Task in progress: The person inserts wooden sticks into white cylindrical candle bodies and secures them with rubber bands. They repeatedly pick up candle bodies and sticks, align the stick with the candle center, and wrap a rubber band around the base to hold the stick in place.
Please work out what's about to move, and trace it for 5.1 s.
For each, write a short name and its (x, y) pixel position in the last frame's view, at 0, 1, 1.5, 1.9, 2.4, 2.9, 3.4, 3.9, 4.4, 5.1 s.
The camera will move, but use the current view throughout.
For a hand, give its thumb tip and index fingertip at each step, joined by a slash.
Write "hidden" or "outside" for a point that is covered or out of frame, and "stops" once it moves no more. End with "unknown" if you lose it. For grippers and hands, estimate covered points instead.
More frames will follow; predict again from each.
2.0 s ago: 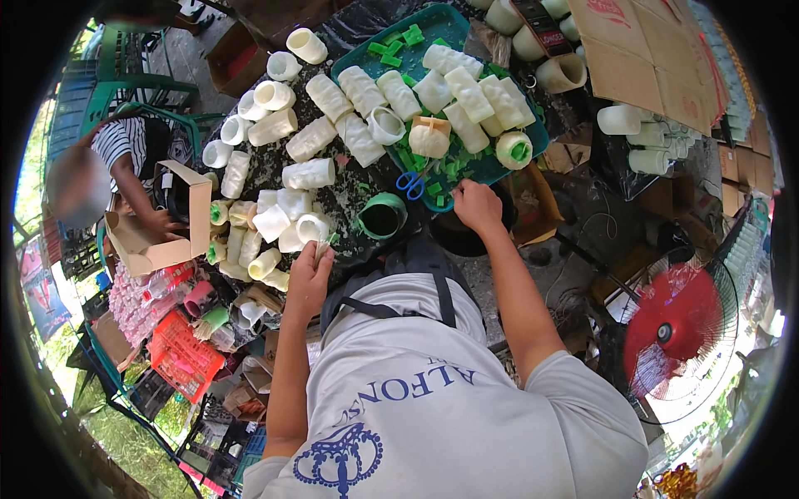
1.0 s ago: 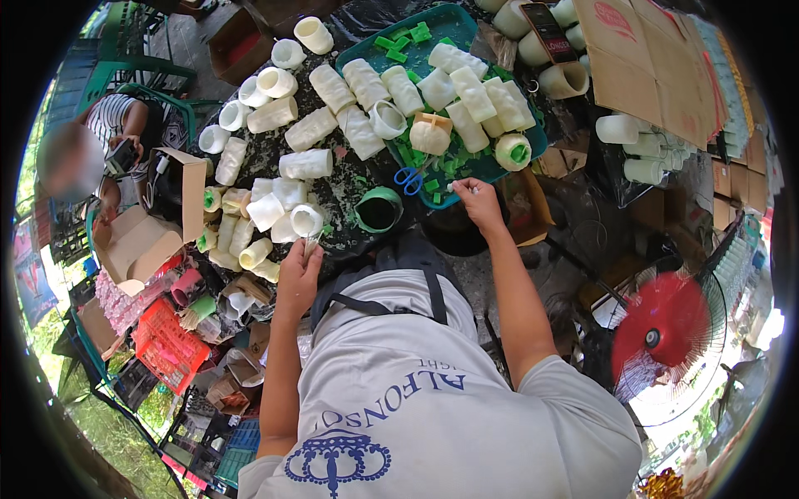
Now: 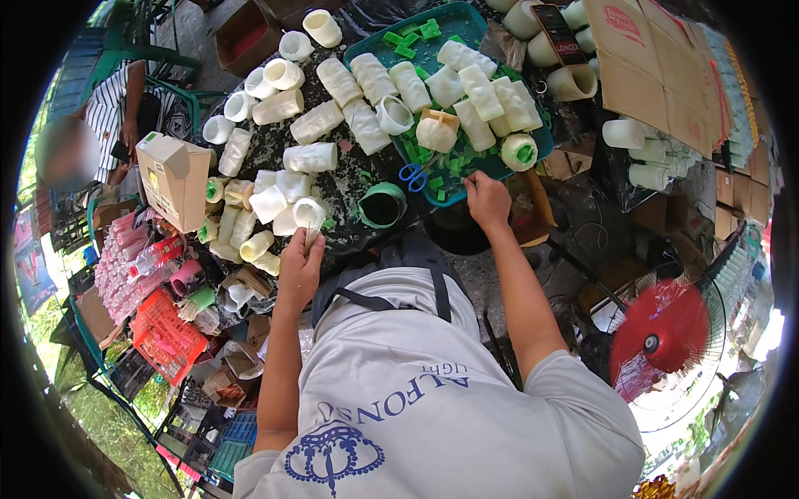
bundle of pale wick sticks: (310, 236) (313, 239) (306, 243) (294, 249) (298, 254) (299, 249) (306, 235) (309, 239) (282, 263) (284, 245)
left hand: (321, 237)/(316, 244) (323, 240)/(319, 246) (315, 244)/(311, 250) (301, 250)/(297, 259) (307, 256)/(302, 264) (307, 251)/(304, 258) (316, 237)/(311, 239) (317, 242)/(311, 245) (280, 250)/(297, 240) (286, 248)/(295, 248)
right hand: (466, 181)/(471, 184) (469, 182)/(472, 181) (480, 170)/(481, 178) (495, 170)/(492, 180) (438, 168)/(449, 160) (489, 184)/(486, 193) (482, 228)/(478, 226) (493, 223)/(490, 220) (445, 231)/(444, 230) (288, 228)/(296, 232)

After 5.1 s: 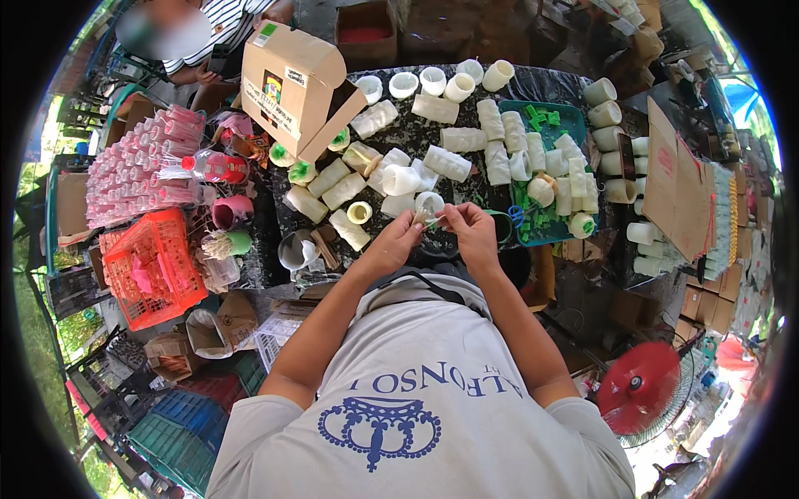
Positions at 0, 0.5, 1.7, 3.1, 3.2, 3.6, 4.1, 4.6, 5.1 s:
bundle of pale wick sticks: (417, 221) (385, 196) hidden hidden (312, 233) (334, 274) (336, 292) (360, 302) (439, 263)
cream cylindrical candle body: (360, 213) hidden (352, 213) (541, 221) (558, 216) (590, 191) (559, 178) stops
cream cylindrical candle body: (348, 231) (348, 231) hidden (329, 232) (335, 226) (342, 237) (347, 249) (370, 263) (492, 252)
single thin wick stick: (436, 220) (515, 257) (526, 221) hidden hidden hidden hidden hidden (514, 220)
left hand: (421, 223)/(424, 228) (390, 201)/(385, 201) (361, 209)/(325, 207) (324, 233)/(320, 244) (328, 222)/(326, 232) (335, 227)/(334, 237) (343, 233)/(341, 253) (356, 259)/(369, 244) (480, 256)/(462, 218)
right hand: (445, 206)/(442, 213) (519, 207)/(513, 204) (523, 217)/(524, 218) (544, 232)/(552, 222) (560, 229)/(566, 226) (587, 196)/(593, 204) (556, 187)/(567, 190) (541, 194)/(535, 197) (513, 244)/(513, 224)

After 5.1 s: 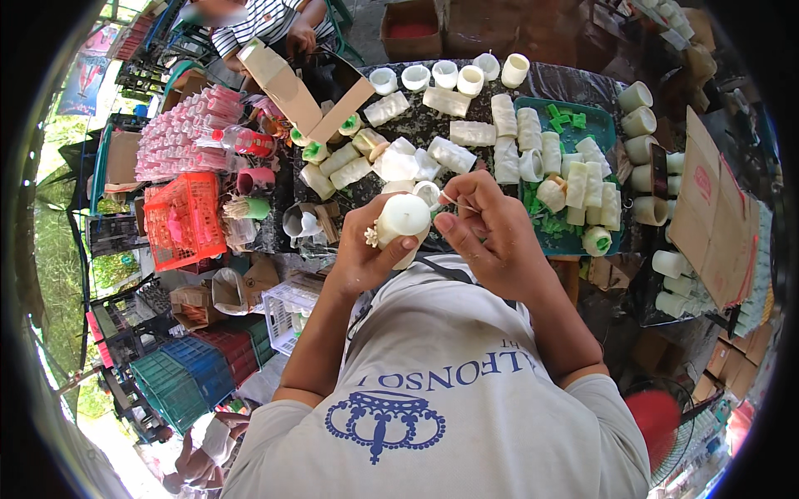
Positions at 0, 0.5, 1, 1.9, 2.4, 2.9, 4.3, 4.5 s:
bundle of pale wick sticks: (372, 236) (351, 200) (350, 210) (349, 226) (384, 192) (388, 211) (398, 216) (403, 226)
cream cylindrical candle body: (403, 226) (532, 184) (595, 181) stops
cream cylindrical candle body: (351, 172) (351, 172) (353, 171) (353, 180) (412, 189) (413, 207) (417, 219) (422, 222)
single thin wick stick: (446, 200) hidden hidden (624, 202) (441, 165) (439, 176) (443, 198) (443, 212)
left hand: (412, 235)/(410, 197) (373, 195)/(371, 188) (343, 179)/(331, 168) (344, 174)/(353, 182) (412, 188)/(408, 174) (429, 216)/(420, 177) (447, 231)/(439, 204) (448, 231)/(443, 203)
right hand: (436, 223)/(451, 205) (532, 177)/(542, 184) (598, 173)/(614, 176) (606, 181)/(613, 189) (425, 176)/(439, 171) (452, 192)/(440, 188) (460, 211)/(461, 203) (458, 221)/(460, 215)

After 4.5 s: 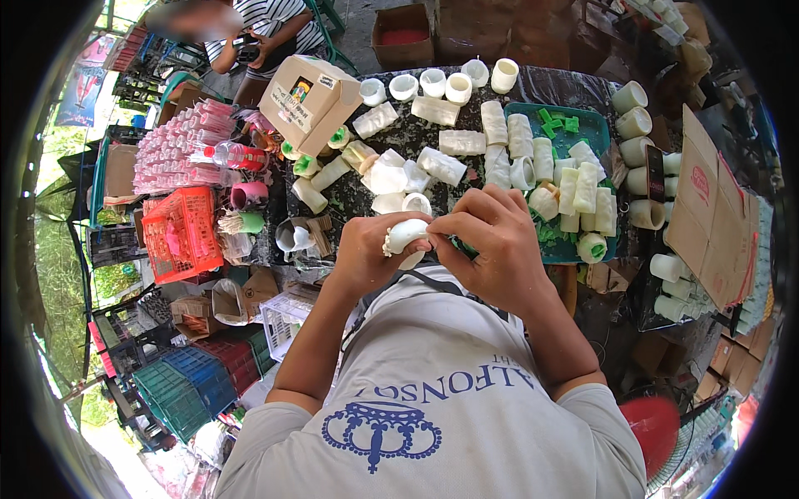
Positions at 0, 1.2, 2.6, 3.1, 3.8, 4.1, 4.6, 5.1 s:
bundle of pale wick sticks: (387, 245) (390, 265) (395, 260) (337, 228) (349, 220) (337, 216) (329, 217) (405, 243)
cream cylindrical candle body: (407, 240) (395, 254) (365, 218) (374, 224) (409, 218) (396, 207) (380, 206) (401, 199)
left hand: (432, 249)/(427, 220) (414, 266)/(404, 237) (342, 203)/(371, 196) (339, 212)/(372, 201) (354, 201)/(370, 188) (345, 197)/(351, 185) (330, 194)/(346, 174) (365, 185)/(402, 183)
right hand: (439, 241)/(440, 235) (411, 261)/(414, 259) (401, 234)/(404, 221) (395, 233)/(394, 228) (429, 241)/(434, 235) (434, 234)/(442, 232) (422, 238)/(434, 235) (427, 223)/(438, 217)

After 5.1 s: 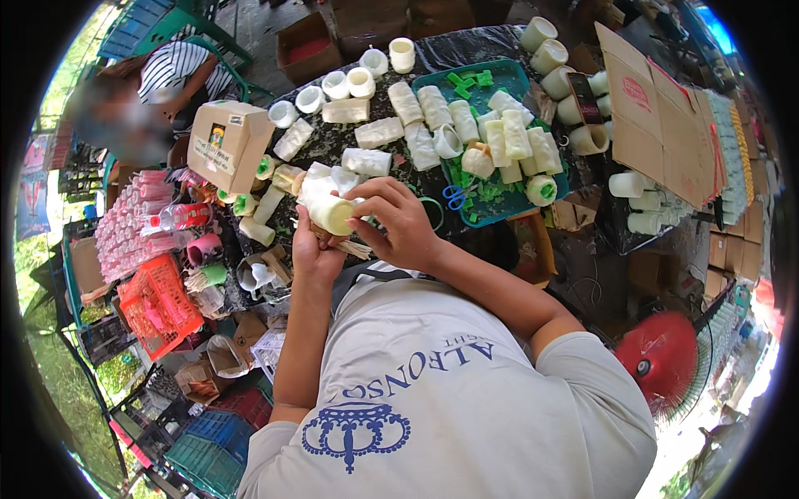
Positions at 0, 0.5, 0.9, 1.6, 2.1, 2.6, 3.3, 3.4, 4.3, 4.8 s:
bundle of pale wick sticks: (350, 247) (333, 243) (327, 231) (342, 206) (325, 220) (321, 220) (351, 190) (351, 188) (326, 215) (306, 234)
cream cylindrical candle body: (327, 208) (418, 141) (463, 119) (459, 125) stops
left hand: (295, 205)/(329, 191) (312, 207)/(323, 202) (324, 207)/(341, 206) (342, 196)/(346, 214) (324, 214)/(329, 230) (319, 218)/(324, 234) (358, 190)/(363, 196) (357, 186)/(364, 191) (312, 200)/(329, 203) (291, 222)/(303, 223)
right hand: (353, 223)/(360, 214) (427, 148)/(439, 140) (461, 134)/(474, 125) (482, 131)/(482, 122) (478, 125)/(471, 121) (481, 131)/(476, 127) (364, 191)/(367, 186) (364, 185)/(367, 183) (368, 178)/(368, 183) (377, 165)/(371, 168)

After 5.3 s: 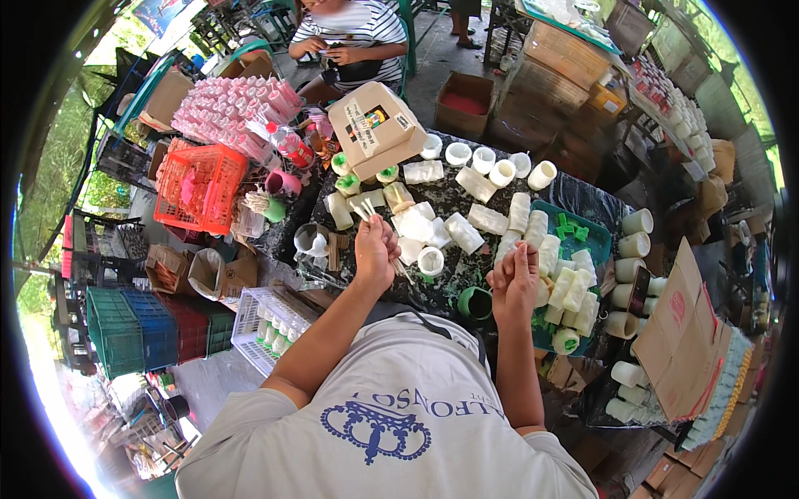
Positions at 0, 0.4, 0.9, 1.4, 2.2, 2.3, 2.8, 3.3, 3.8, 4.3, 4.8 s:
bundle of pale wick sticks: (377, 228) (452, 245) (398, 245) (409, 253) (384, 257) (382, 257) (371, 259) (382, 230) (394, 271) (399, 272) (403, 274)
cream cylindrical candle body: (367, 200) (367, 200) (367, 200) (367, 200) (372, 201) (371, 201) (369, 225) (398, 260) (422, 265) (424, 261) (426, 259)
single thin wick stick: (447, 267) (449, 270) (452, 274) (445, 294) (497, 300) (499, 302) (475, 282) (436, 242) (444, 260) (441, 264) hidden
left hand: (377, 212)/(386, 222) (468, 260)/(466, 263) (420, 241)/(416, 249) (418, 259)/(408, 267) (357, 190)/(363, 215) (356, 195)/(361, 220) (354, 208)/(369, 211) (388, 234)/(422, 230) (433, 283)/(436, 247) (428, 274)/(436, 246) (431, 276)/(438, 242)
right hand: (521, 246)/(513, 245) (475, 264)/(468, 270) (467, 282)/(466, 291) (471, 275)/(482, 280) (505, 294)/(501, 300) (504, 297)/(500, 303) (485, 286)/(485, 287) (455, 248)/(455, 251) (451, 273)/(454, 268) (446, 272)/(452, 269) (445, 270)/(451, 269)

